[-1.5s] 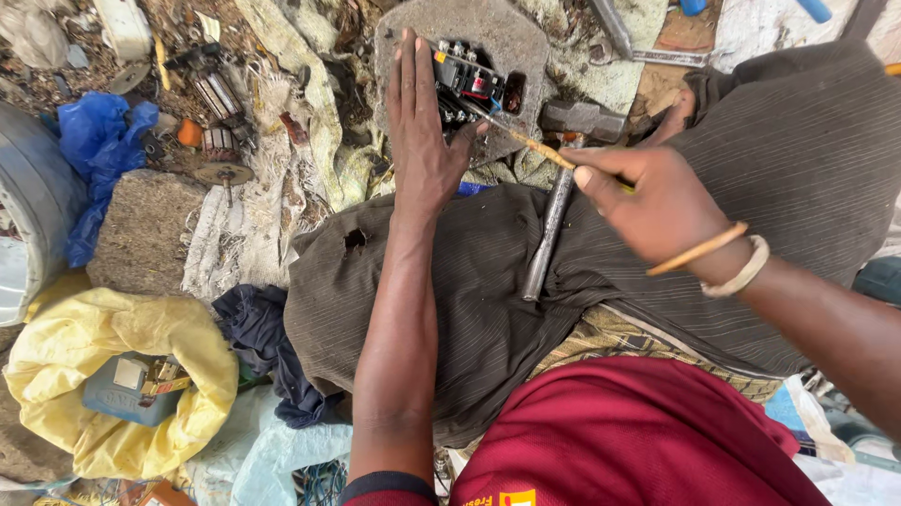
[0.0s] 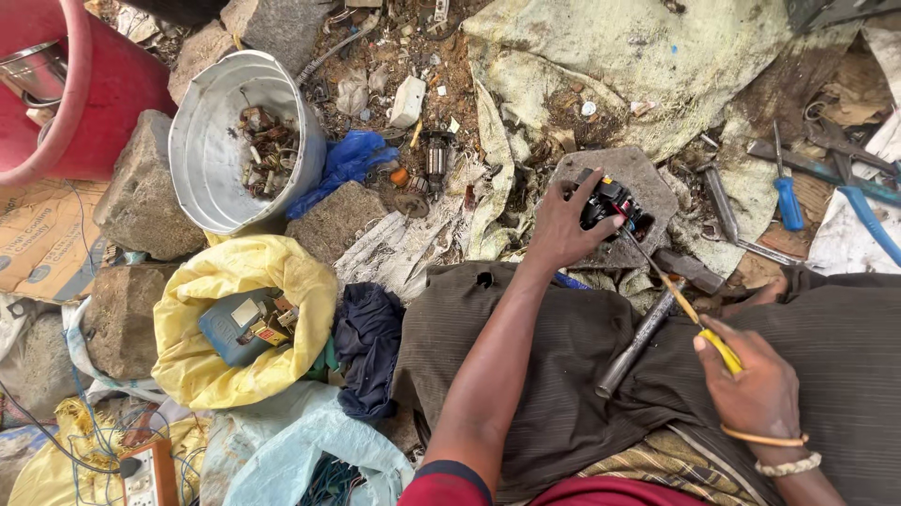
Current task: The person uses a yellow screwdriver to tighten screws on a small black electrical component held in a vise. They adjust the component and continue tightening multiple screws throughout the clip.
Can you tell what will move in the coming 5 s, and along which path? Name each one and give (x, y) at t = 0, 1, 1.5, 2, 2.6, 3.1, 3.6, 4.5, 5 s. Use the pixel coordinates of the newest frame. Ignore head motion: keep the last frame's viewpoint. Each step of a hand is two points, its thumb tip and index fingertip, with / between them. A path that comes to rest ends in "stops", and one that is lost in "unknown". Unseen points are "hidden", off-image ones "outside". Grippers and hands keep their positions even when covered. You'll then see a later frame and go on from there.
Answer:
yellow-handled screwdriver: (686, 305) (688, 321) (686, 311) (668, 323) (654, 300) (654, 290) (675, 274) (683, 266) (638, 379)
black electrical component: (610, 205) (606, 208) (603, 212) (593, 218) (590, 216) (594, 217) (604, 220) stops
left hand: (618, 222)/(594, 173) (627, 226)/(580, 161) (615, 232)/(577, 180) (600, 218)/(567, 183) (583, 193)/(562, 170) (591, 201)/(573, 170) (594, 188)/(610, 194) (598, 185)/(612, 184) (604, 188)/(611, 185)
right hand: (698, 342)/(707, 318) (703, 354)/(711, 334) (704, 351)/(714, 330) (696, 360)/(703, 342) (679, 334)/(683, 315) (676, 323)/(680, 309) (706, 304)/(703, 285) (708, 310)/(699, 267) (707, 350)/(712, 342)

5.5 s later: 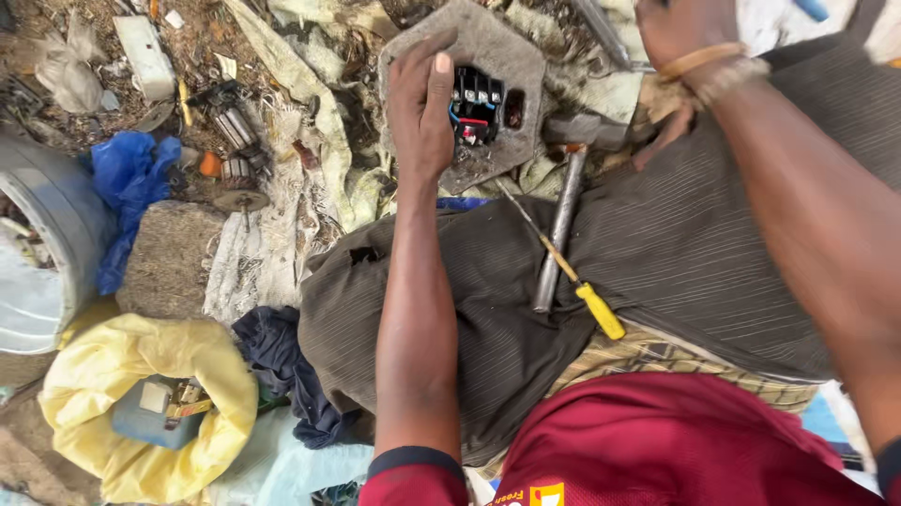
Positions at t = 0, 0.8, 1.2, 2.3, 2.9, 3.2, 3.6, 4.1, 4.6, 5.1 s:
blue-handled screwdriver: (619, 66) (519, 148) (521, 143) (516, 134) (515, 124) (522, 122) (525, 116) (532, 126) (532, 121) (525, 121)
left hand: (442, 64)/(465, 56) (434, 63)/(467, 59) (437, 68)/(468, 71) (440, 69)/(444, 22) (444, 64)/(448, 20) (446, 68)/(444, 22) (426, 127)/(412, 94) (496, 122)/(417, 59) (494, 122)/(419, 64) (504, 130)/(421, 66)
right hand: (629, 3)/(641, 18) (514, 158)/(518, 136) (513, 146)/(517, 131) (510, 140)/(514, 139) (517, 130)/(531, 139) (530, 146)/(535, 105) (531, 129)/(552, 102) (542, 141)/(555, 117) (544, 135)/(556, 116) (532, 132)/(561, 133)

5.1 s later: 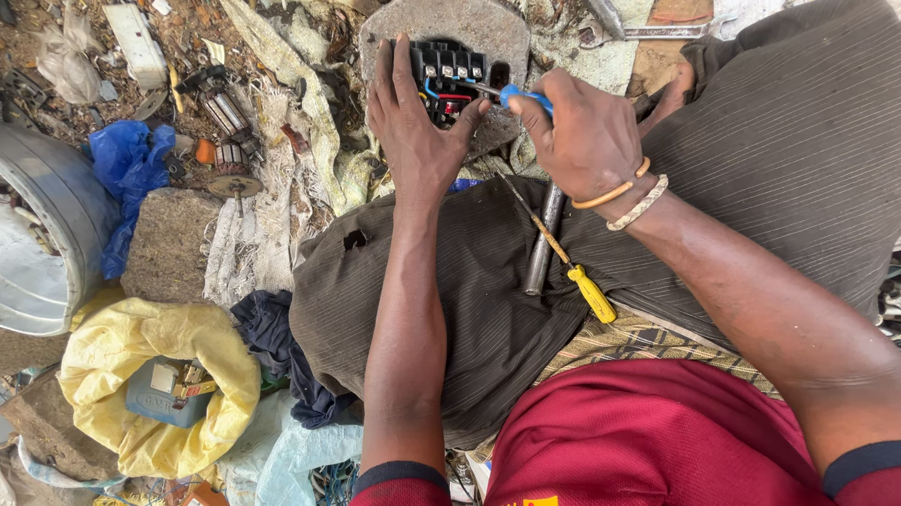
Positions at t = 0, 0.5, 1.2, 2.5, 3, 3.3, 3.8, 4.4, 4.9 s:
blue-handled screwdriver: (510, 96) (502, 91) (510, 90) (508, 93) (508, 92) (509, 89) (507, 92) (513, 90) (538, 102)
left hand: (492, 107)/(402, 42) (494, 110)/(399, 37) (492, 110)/(401, 38) (486, 114)/(393, 36) (484, 116)/(388, 36) (482, 117)/(387, 38) (482, 117)/(389, 39) (482, 116)/(392, 37) (466, 95)/(391, 42)
right hand: (517, 107)/(548, 107) (514, 101)/(541, 76) (520, 105)/(545, 89) (517, 104)/(535, 96) (518, 106)/(531, 92) (518, 111)/(527, 87) (513, 111)/(529, 90) (525, 104)/(546, 91) (568, 96)/(574, 95)

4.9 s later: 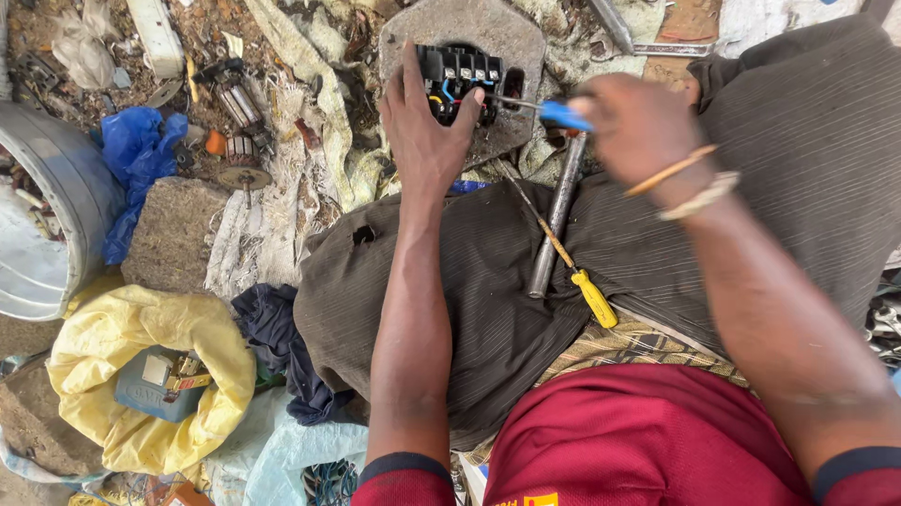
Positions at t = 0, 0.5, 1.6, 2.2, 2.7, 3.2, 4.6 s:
yellow-handled screwdriver: (566, 257) (566, 257) (566, 257) (566, 257) (558, 241) (642, 203) (424, 191)
black electrical component: (459, 84) (491, 115) (516, 97) (479, 94) (489, 77) (490, 80) (500, 88)
blue-handled screwdriver: (549, 111) (597, 90) (587, 87) (588, 80) (740, 25) stops
left hand: (477, 102)/(407, 46) (475, 133)/(459, 59) (505, 151)/(469, 36) (407, 91)/(362, 45) (552, 125)/(456, 79) (512, 162)/(511, 74) (500, 162)/(508, 76)
right hand: (578, 106)/(583, 106) (537, 128)/(575, 96) (545, 83)/(562, 68) (552, 82)/(578, 44) (585, 284)/(578, 228) (702, 212)/(713, 163) (456, 81)/(496, 73)

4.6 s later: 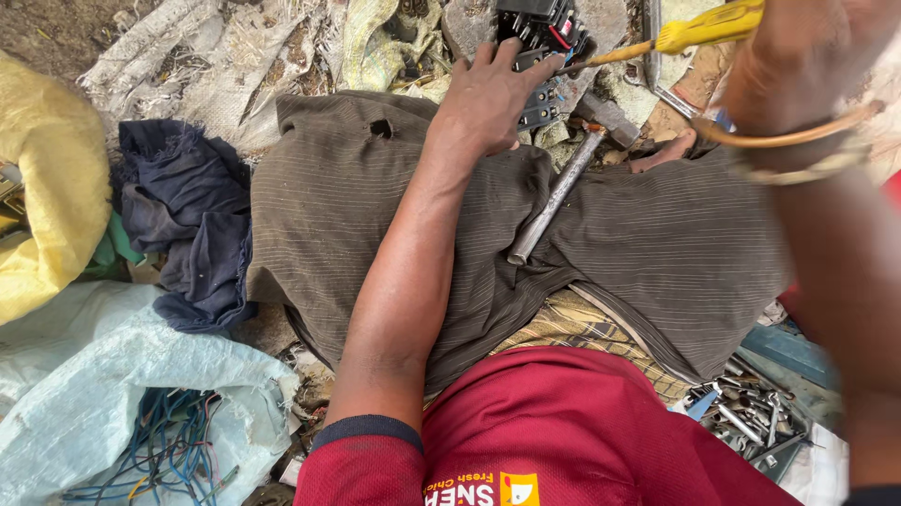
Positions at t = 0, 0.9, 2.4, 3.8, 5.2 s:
left hand: (503, 129)/(560, 50) (501, 125)/(527, 42) (553, 67)/(556, 51) (515, 139)/(541, 47) (511, 141)/(552, 53)
right hand: outside outside/(710, 25) (645, 58)/(676, 42) (597, 63)/outside (609, 53)/(665, 19)

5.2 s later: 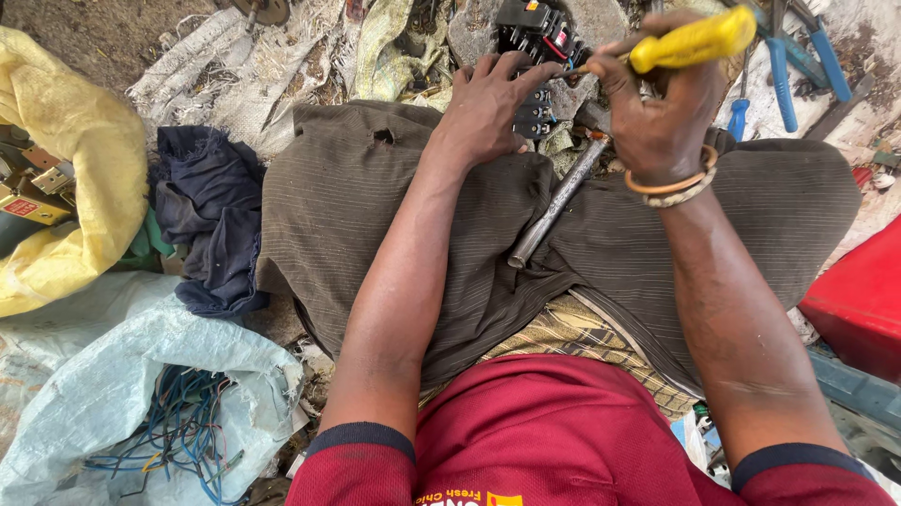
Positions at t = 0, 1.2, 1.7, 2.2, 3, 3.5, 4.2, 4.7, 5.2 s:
yellow-handled screwdriver: (641, 56) (616, 33) (620, 37) (610, 39) (613, 23) (620, 16) (672, 61) (645, 65) (655, 67)
left hand: (517, 150)/(554, 64) (516, 150)/(534, 69) (515, 135)/(542, 55) (579, 72)/(584, 54) (520, 147)/(536, 53) (516, 137)/(536, 48) (527, 117)/(560, 82) (526, 114)/(563, 84) (511, 110)/(558, 86)
right hand: (597, 58)/(648, 25) outside/(687, 10) outside (626, 82)/(636, 34) (576, 49)/(593, 24) (607, 29)/outside (631, 65)/(645, 51) (607, 72)/(634, 56) (615, 76)/(634, 59)

